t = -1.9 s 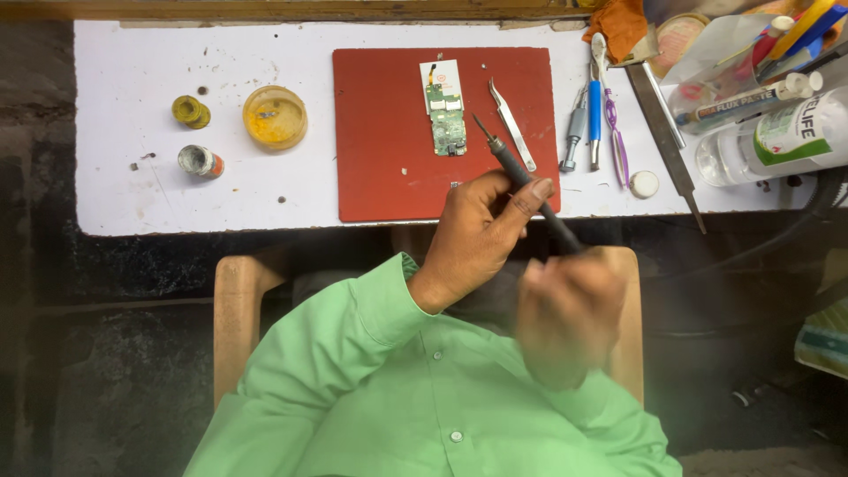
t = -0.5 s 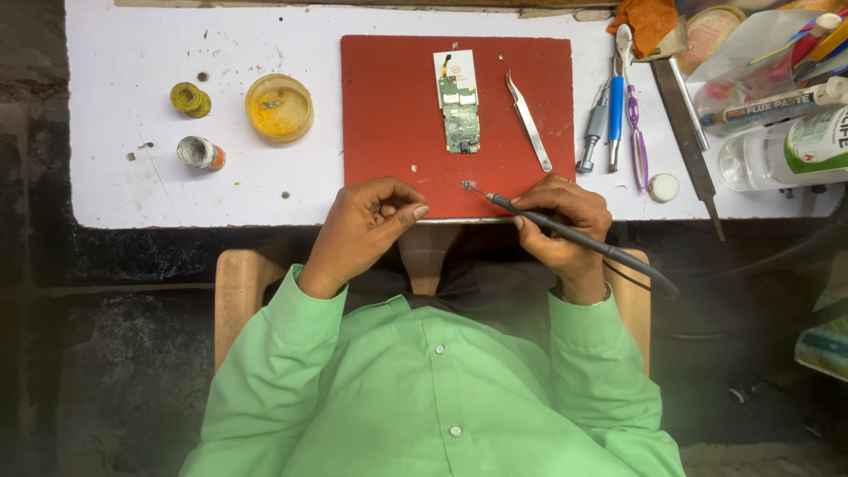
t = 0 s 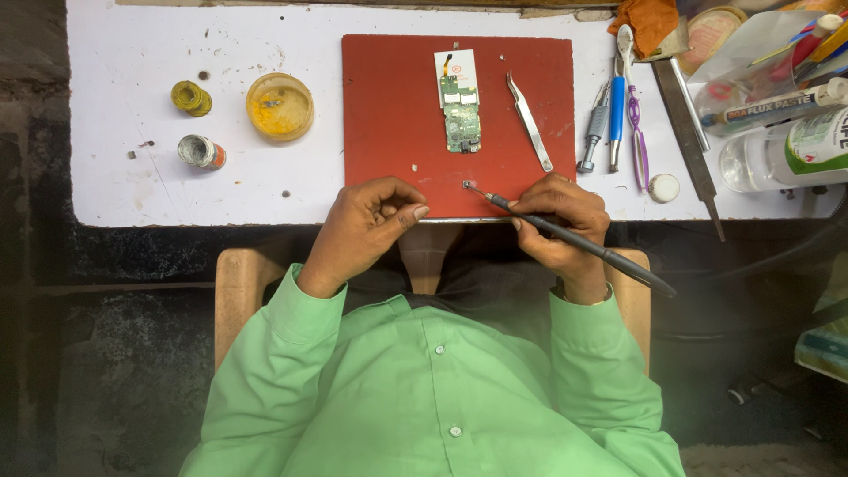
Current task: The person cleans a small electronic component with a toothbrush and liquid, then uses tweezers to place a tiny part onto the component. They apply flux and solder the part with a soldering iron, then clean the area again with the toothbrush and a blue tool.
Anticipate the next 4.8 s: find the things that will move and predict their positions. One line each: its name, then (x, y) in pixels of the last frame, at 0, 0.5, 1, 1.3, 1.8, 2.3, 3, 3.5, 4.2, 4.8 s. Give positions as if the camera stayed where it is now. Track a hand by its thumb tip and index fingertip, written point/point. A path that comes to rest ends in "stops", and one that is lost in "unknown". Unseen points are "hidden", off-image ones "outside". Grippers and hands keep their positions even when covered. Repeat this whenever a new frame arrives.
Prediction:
left hand: (421, 209)/(419, 209) (423, 209)/(421, 209) (424, 209)/(420, 209) (424, 210)/(421, 208) (426, 210)/(420, 209) (453, 191)/(440, 188) (455, 182)/(443, 178) stops

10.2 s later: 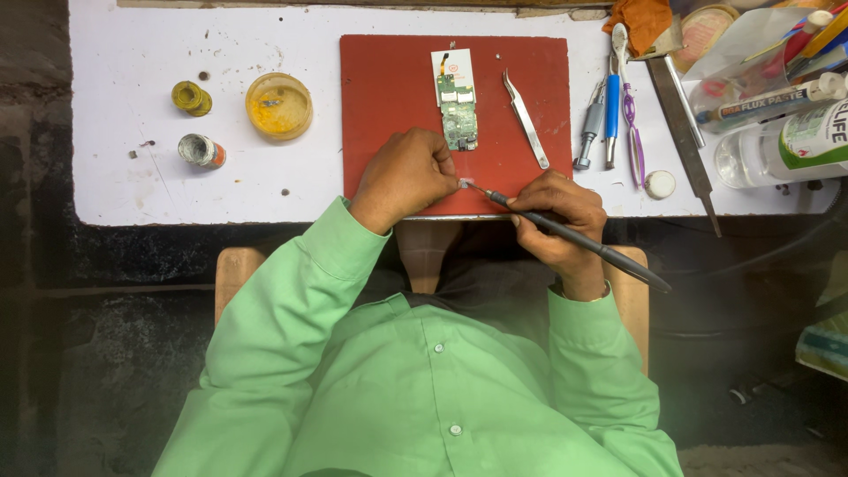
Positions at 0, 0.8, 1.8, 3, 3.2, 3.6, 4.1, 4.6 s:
black soldering iron: (560, 231) (556, 229) (556, 233) (616, 100) (603, 72) (612, 113) stops
purple and white toothbrush: (628, 105) (628, 105) (628, 105) (628, 105) (628, 105) (628, 105) (624, 110) outside
right hand: (517, 213)/(514, 201) (512, 215)/(510, 200) (511, 218)/(510, 206) (631, 75)/(616, 70) (616, 67)/(568, 71) (655, 81)/(654, 81) (627, 61)/(634, 37) outside

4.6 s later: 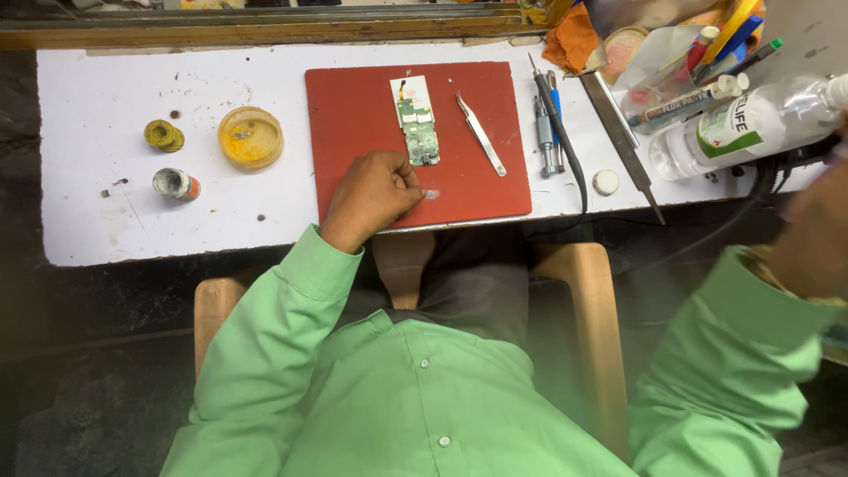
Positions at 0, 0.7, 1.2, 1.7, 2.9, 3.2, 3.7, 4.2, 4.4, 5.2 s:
purple and white toothbrush: (815, 196) hidden hidden (726, 254) (456, 245) (442, 232) (443, 228) (456, 246) (456, 245) (448, 229)
right hand: (796, 100)/(817, 78) outside outside outside/(835, 157) (468, 269)/(463, 240) (452, 266)/(450, 230) (450, 256)/(448, 222) (463, 271)/(459, 240) (463, 271)/(461, 240) (453, 262)/(449, 225)

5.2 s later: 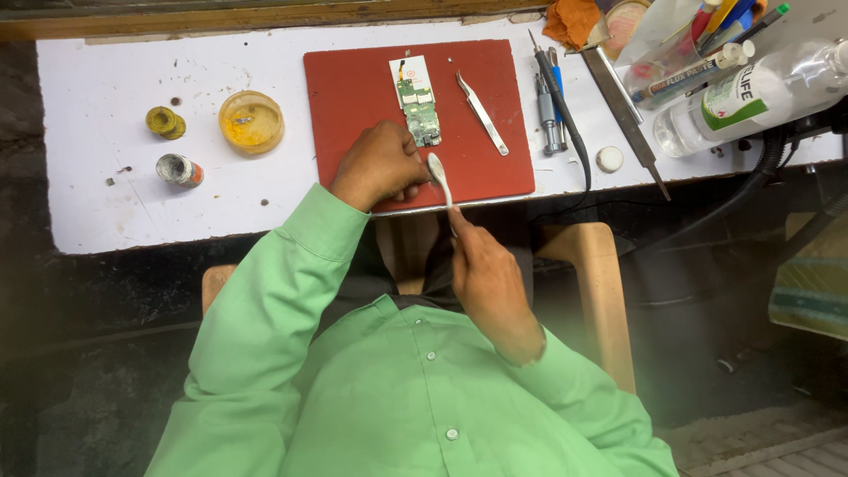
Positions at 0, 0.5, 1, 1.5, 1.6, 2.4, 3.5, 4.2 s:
purple and white toothbrush: (450, 208) (456, 222) (463, 237) (456, 223) (452, 210) (465, 228) (481, 224) (488, 219)
left hand: (421, 174)/(408, 174) (421, 176)/(410, 175) (427, 174)/(409, 175) (422, 176)/(409, 176) (423, 176)/(409, 176) (424, 166)/(416, 173) (423, 188)/(420, 186) (432, 197)/(433, 177)
right hand: (458, 247)/(452, 210) (465, 261)/(457, 222) (468, 268)/(461, 230) (465, 259)/(458, 223) (460, 252)/(454, 215) (475, 256)/(470, 223) (491, 228)/(473, 209) (495, 237)/(486, 209)

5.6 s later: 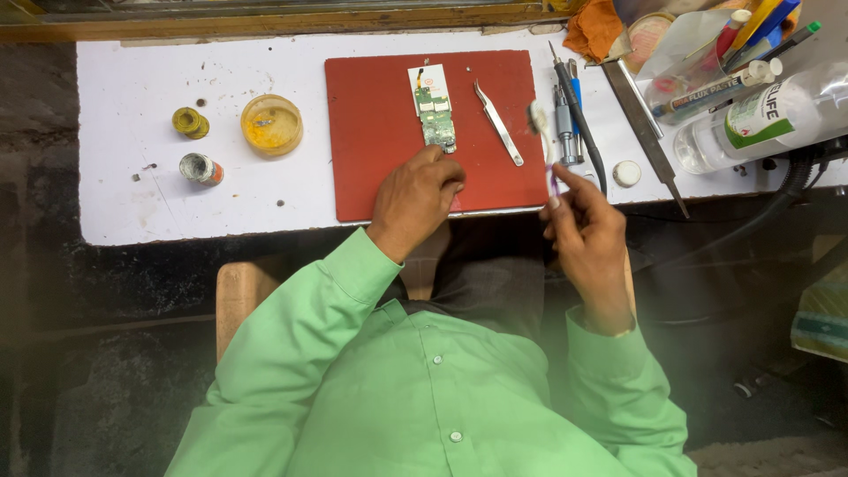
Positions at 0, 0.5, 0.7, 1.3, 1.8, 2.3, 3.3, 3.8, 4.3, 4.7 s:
purple and white toothbrush: (550, 172) (552, 125) (550, 123) (542, 116) stops
tiny metal electronic component: hidden hidden hidden (434, 176) (431, 157) (459, 183) (472, 175) (476, 176) hidden hidden
left hand: (460, 184)/(458, 180) (427, 175)/(424, 170) (427, 182)/(427, 175) (422, 173)/(433, 170) (428, 156)/(431, 151) (458, 161)/(454, 149) (444, 180)/(439, 178) (445, 183)/(438, 178) (478, 181)/(472, 177) (476, 185)/(469, 184)
right hand: (552, 201)/(554, 169) (556, 157)/(556, 127) (552, 152)/(554, 122) (544, 124)/(549, 106) (542, 132)/(549, 113) (461, 188)/(470, 170) (476, 174)/(480, 170) (498, 173)/(492, 159) (581, 92)/(585, 83) (577, 92)/(588, 80)

